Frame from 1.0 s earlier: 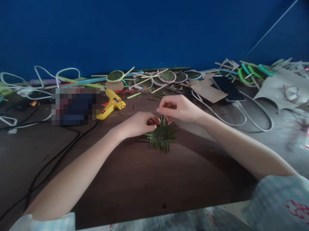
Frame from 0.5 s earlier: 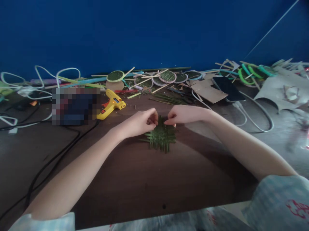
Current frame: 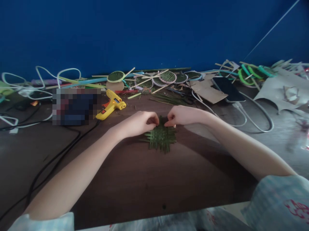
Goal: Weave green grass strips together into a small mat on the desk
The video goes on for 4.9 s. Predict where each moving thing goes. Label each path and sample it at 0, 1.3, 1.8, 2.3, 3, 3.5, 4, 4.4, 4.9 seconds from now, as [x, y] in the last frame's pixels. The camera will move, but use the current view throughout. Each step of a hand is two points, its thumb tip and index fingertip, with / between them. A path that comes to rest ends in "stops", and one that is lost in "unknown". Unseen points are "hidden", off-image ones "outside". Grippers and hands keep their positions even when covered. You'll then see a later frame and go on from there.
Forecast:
left hand: [154, 126]/[158, 126] [160, 123]/[159, 128] [160, 124]/[159, 128] [160, 123]/[158, 128] [159, 123]/[158, 128] [160, 125]/[162, 126] [161, 126]/[162, 127] [160, 126]/[163, 126] [156, 125]/[160, 122]
right hand: [166, 126]/[175, 127] [165, 124]/[164, 117] [166, 124]/[164, 116] [167, 120]/[164, 117] [168, 124]/[162, 120] [168, 126]/[164, 122] [172, 119]/[166, 116] [166, 124]/[165, 123] [167, 125]/[175, 126]

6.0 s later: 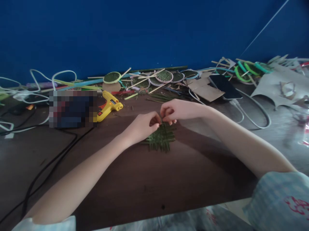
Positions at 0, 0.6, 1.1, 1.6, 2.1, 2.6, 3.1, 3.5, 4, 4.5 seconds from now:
right hand: [166, 122]/[165, 121] [160, 112]/[160, 114] [166, 123]/[162, 117] [165, 126]/[162, 117] [166, 125]/[162, 116] [165, 122]/[161, 117] [165, 123]/[164, 120] [161, 113]/[166, 116] [163, 119]/[171, 118] [167, 126]/[173, 125]

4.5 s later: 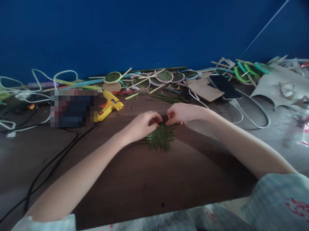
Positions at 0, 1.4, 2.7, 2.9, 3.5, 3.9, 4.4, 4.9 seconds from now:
woven green grass mat: [160, 135] [160, 130] [155, 129] [153, 127] stops
left hand: [156, 125]/[161, 124] [147, 124]/[156, 121] [152, 124]/[148, 116] [150, 127]/[146, 113] [150, 125]/[147, 121] [149, 127]/[144, 122] stops
right hand: [167, 125]/[173, 124] [163, 123]/[167, 117] [157, 128]/[158, 118] [156, 123]/[156, 116] [158, 124]/[160, 120] [158, 124]/[158, 120] stops

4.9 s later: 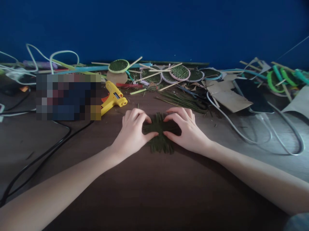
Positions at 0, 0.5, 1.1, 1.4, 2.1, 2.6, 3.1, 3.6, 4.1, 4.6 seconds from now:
right hand: [167, 131]/[166, 124] [167, 131]/[166, 125] [167, 132]/[166, 125] [169, 129]/[168, 124] [169, 129]/[168, 125] [169, 129]/[168, 125] [173, 125]/[169, 121] [168, 130]/[169, 126] stops

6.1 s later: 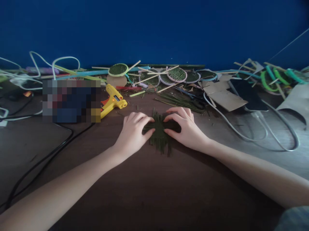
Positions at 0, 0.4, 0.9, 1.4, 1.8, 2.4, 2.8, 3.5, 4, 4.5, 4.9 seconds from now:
woven green grass mat: [159, 132] [159, 132] [161, 135] [161, 139] stops
single green grass strip: hidden hidden hidden hidden [177, 100] [179, 99] [179, 99] [157, 120] [157, 116] [158, 115] [156, 131]
left hand: [152, 129]/[152, 123] [152, 129]/[153, 123] [151, 130]/[152, 123] [151, 132]/[152, 124] [146, 124]/[149, 121] [143, 122]/[148, 120] [143, 121]/[147, 119] [149, 123]/[149, 126] [148, 124]/[147, 118] [152, 128]/[150, 122] [153, 128]/[153, 121]
right hand: [167, 129]/[166, 124] [167, 129]/[166, 124] [183, 115]/[176, 110] [185, 107]/[182, 103] [188, 104]/[183, 102] [193, 101]/[186, 96] [193, 100]/[185, 97] [167, 122]/[163, 121] [171, 116]/[171, 119] [172, 115]/[171, 119] [165, 127]/[159, 128]

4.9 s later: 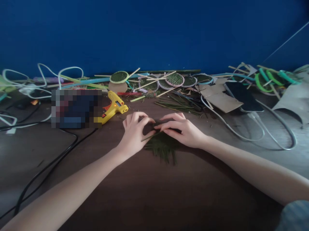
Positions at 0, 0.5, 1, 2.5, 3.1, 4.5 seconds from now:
single green grass strip: [156, 133] [157, 134] [158, 124] [159, 132] [158, 131] [162, 129]
right hand: [165, 130]/[160, 131] [165, 130]/[160, 132] [170, 122]/[168, 126] [166, 130]/[163, 134] [165, 130]/[163, 134] [169, 125]/[169, 130]

